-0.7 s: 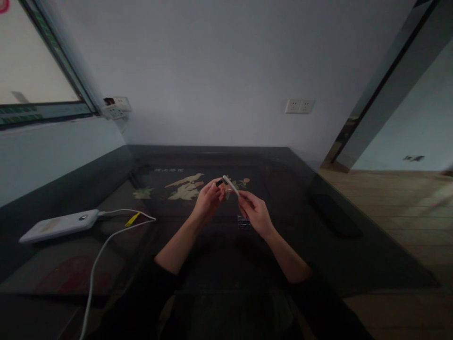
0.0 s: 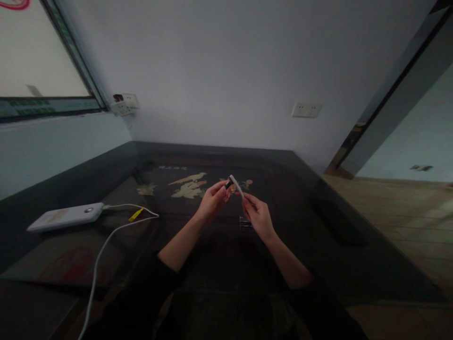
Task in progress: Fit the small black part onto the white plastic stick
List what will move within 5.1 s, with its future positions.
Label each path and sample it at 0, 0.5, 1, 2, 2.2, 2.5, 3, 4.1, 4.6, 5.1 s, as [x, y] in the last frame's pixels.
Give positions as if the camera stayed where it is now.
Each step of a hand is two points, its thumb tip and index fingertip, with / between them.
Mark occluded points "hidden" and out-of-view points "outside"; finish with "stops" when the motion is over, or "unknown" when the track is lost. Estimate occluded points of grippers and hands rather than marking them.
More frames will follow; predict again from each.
white plastic stick: [241, 193] [241, 196] [242, 193] [240, 195] [241, 195] [238, 198] [239, 197] [236, 199] stops
right hand: [242, 199]/[236, 194] [241, 200]/[235, 196] [242, 199]/[236, 196] [240, 201]/[234, 198] [241, 200]/[235, 198] [240, 202]/[233, 200] [240, 202]/[234, 200] [236, 205]/[232, 206] stops

